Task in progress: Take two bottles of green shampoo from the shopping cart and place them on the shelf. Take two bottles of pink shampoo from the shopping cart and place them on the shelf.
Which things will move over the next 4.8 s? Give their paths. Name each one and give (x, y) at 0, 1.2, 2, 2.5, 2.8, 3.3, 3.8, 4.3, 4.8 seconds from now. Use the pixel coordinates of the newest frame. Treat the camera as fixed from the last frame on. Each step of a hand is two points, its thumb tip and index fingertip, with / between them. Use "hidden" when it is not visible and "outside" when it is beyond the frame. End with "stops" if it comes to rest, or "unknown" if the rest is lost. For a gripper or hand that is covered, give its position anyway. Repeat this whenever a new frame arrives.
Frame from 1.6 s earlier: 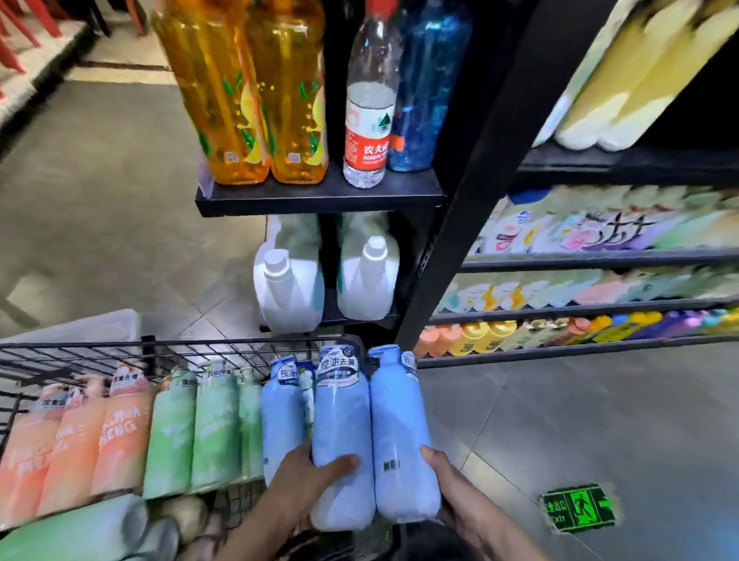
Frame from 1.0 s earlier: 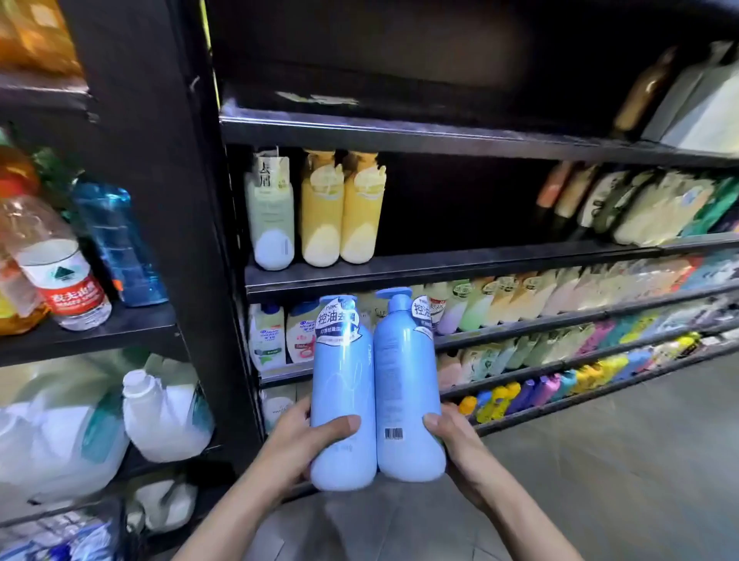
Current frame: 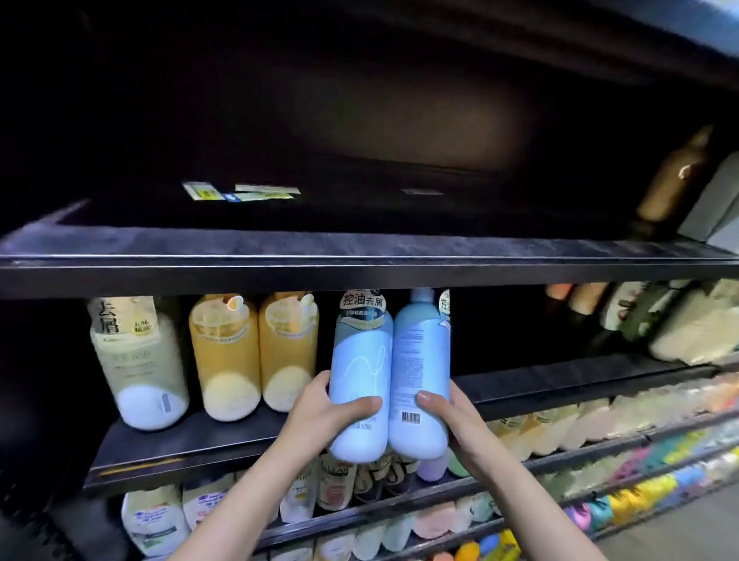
blue pump shampoo bottle: (360, 379) (368, 340) (359, 318) (356, 320) (359, 320) (349, 310) stops
blue pump shampoo bottle: (419, 377) (410, 337) (399, 317) (396, 320) (396, 318) (388, 313) (392, 306) stops
left hand: (382, 408)/(361, 381) (374, 382)/(346, 378) (371, 349)/(335, 325) (365, 353)/(329, 330) (366, 359)/(329, 334) (353, 344)/(317, 324) (351, 488)/(317, 446) unknown
right hand: (413, 399)/(407, 374) (398, 389)/(409, 347) (384, 356)/(401, 325) (388, 355)/(405, 323) (387, 351)/(400, 323) (385, 340)/(399, 321) (365, 457)/(356, 419) outside unknown

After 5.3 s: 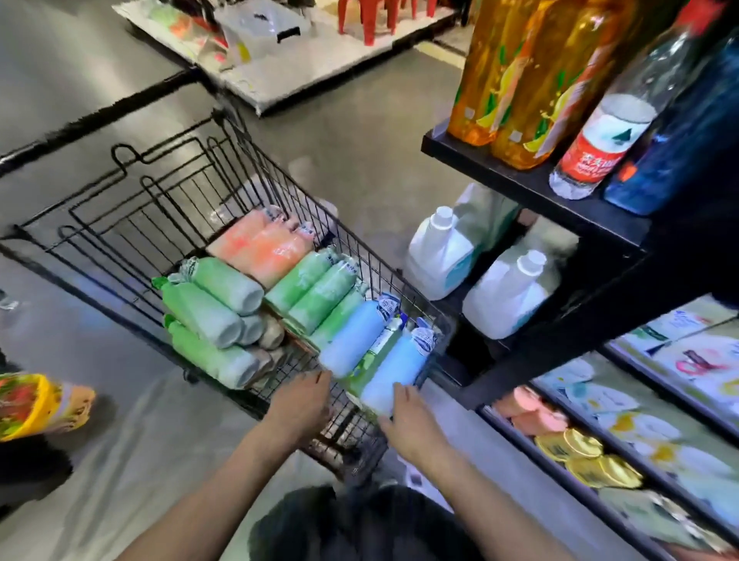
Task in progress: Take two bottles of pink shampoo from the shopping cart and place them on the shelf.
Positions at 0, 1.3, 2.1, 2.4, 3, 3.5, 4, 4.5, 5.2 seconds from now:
blue pump shampoo bottle: (356, 337) (358, 333) (358, 335) (353, 346) (518, 465) outside outside outside outside
blue pump shampoo bottle: (396, 370) (398, 361) (379, 368) (389, 382) (585, 540) outside outside outside outside
left hand: (330, 403)/(326, 374) (354, 349)/(344, 325) (366, 354)/(345, 338) (349, 357)/(350, 352) (503, 532)/(499, 460) outside outside outside outside
right hand: (381, 417)/(396, 387) (364, 370)/(410, 382) (377, 378)/(372, 383) (383, 394)/(384, 399) outside/(558, 542) outside outside outside outside

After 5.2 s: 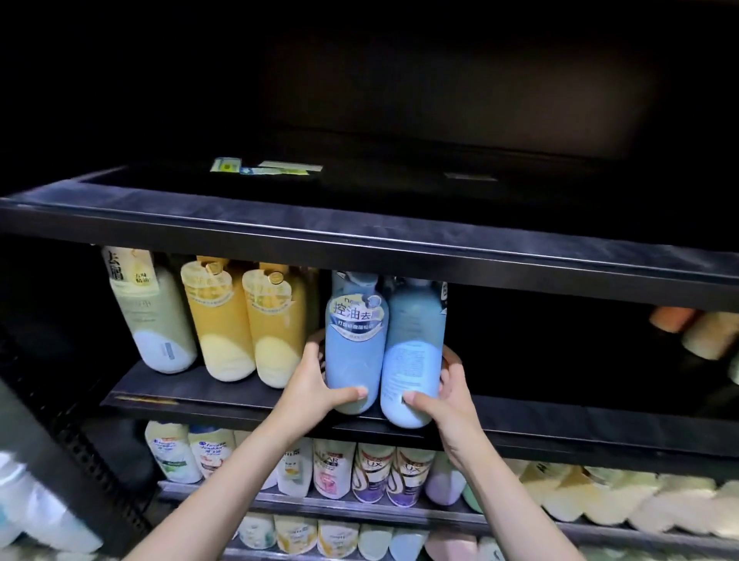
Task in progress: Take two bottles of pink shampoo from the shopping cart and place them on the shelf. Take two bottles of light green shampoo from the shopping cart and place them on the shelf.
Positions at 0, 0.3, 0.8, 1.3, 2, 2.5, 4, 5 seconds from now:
blue pump shampoo bottle: (354, 344) (356, 339) (356, 337) (353, 337) (346, 330) stops
blue pump shampoo bottle: (413, 353) (415, 343) (414, 343) (412, 343) (403, 336) (408, 329) stops
left hand: (370, 396)/(338, 349) (369, 387)/(335, 342) (367, 385)/(338, 339) (370, 380)/(334, 335) (356, 369)/(328, 366) (338, 393)/(315, 363) unknown
right hand: (403, 404)/(426, 351) (397, 395)/(426, 342) (401, 388)/(426, 360) (398, 394)/(426, 362) (388, 382)/(416, 360) (402, 384)/(428, 356) outside outside

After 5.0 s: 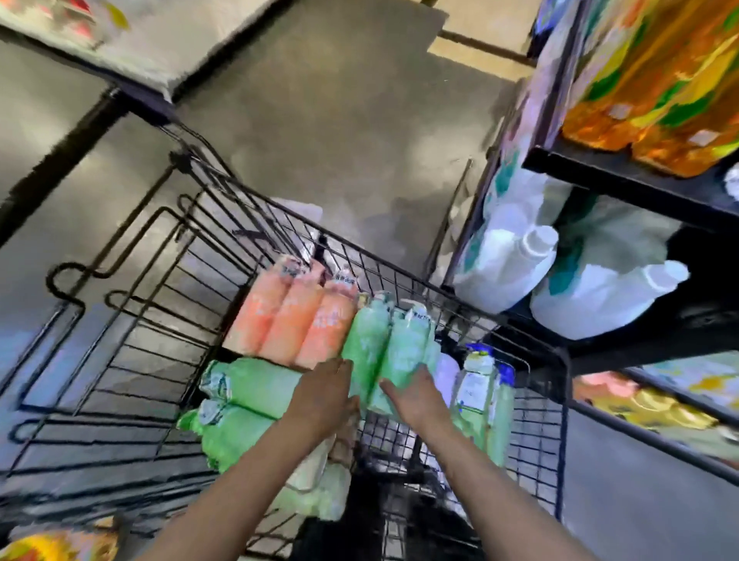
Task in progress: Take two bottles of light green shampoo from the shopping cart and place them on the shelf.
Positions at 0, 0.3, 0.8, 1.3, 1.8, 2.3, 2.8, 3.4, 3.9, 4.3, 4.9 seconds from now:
green YingHua Meng pump bottle: (366, 345) (366, 345) (365, 337) (368, 340) (409, 378) (677, 547) outside outside hidden hidden hidden
green YingHua Meng pump bottle: (404, 356) (403, 352) (423, 389) (453, 417) (478, 447) outside outside outside hidden hidden hidden
left hand: (358, 394)/(349, 360) (356, 380)/(350, 356) (378, 361)/(343, 330) (376, 375)/(349, 340) (425, 403)/(399, 369) outside/(668, 534) outside outside unknown
right hand: (380, 378)/(415, 377) (375, 366)/(419, 366) (403, 396)/(421, 392) (440, 430)/(454, 419) (461, 457)/(470, 447) outside outside outside unknown

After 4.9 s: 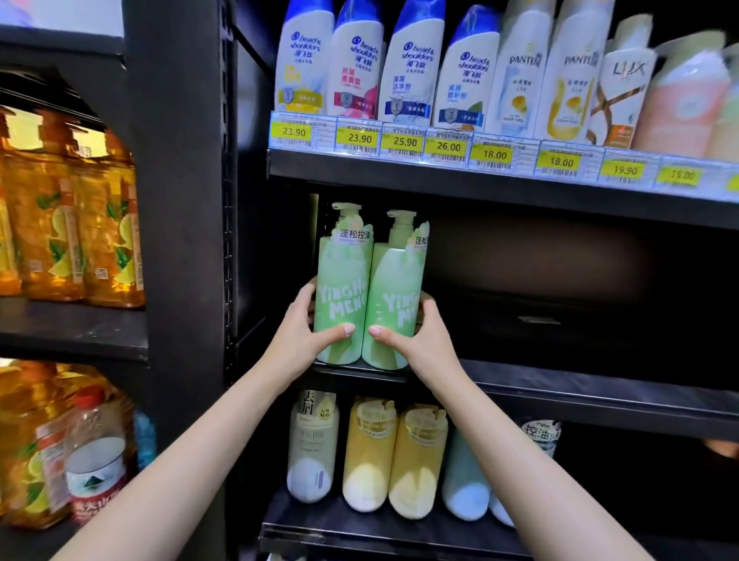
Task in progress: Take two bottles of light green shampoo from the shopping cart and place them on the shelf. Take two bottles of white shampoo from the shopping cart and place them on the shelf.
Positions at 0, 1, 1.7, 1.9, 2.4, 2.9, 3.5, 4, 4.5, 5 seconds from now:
green YingHua Meng pump bottle: (343, 293) (334, 275) stops
green YingHua Meng pump bottle: (394, 298) (374, 279) (374, 288) stops
left hand: (356, 327)/(328, 280) (343, 316)/(320, 288) (309, 464)/(287, 398) outside unknown
right hand: (370, 328)/(402, 293) (360, 317)/(386, 279) (344, 398)/(353, 352) outside unknown

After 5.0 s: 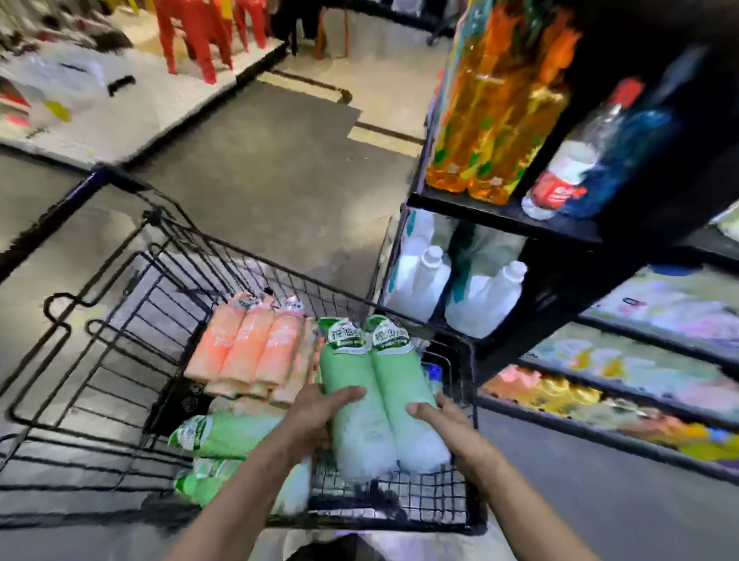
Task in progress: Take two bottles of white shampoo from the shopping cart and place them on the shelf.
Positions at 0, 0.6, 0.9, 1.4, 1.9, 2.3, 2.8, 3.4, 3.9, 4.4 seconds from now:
large rounded green shampoo bottle: (356, 403) outside outside outside outside outside outside outside outside outside
large rounded green shampoo bottle: (408, 396) outside outside outside outside outside outside outside outside outside
left hand: (361, 397)/(358, 399) outside outside outside outside outside outside outside outside outside
right hand: (404, 413)/(413, 407) outside outside outside outside outside outside outside outside outside

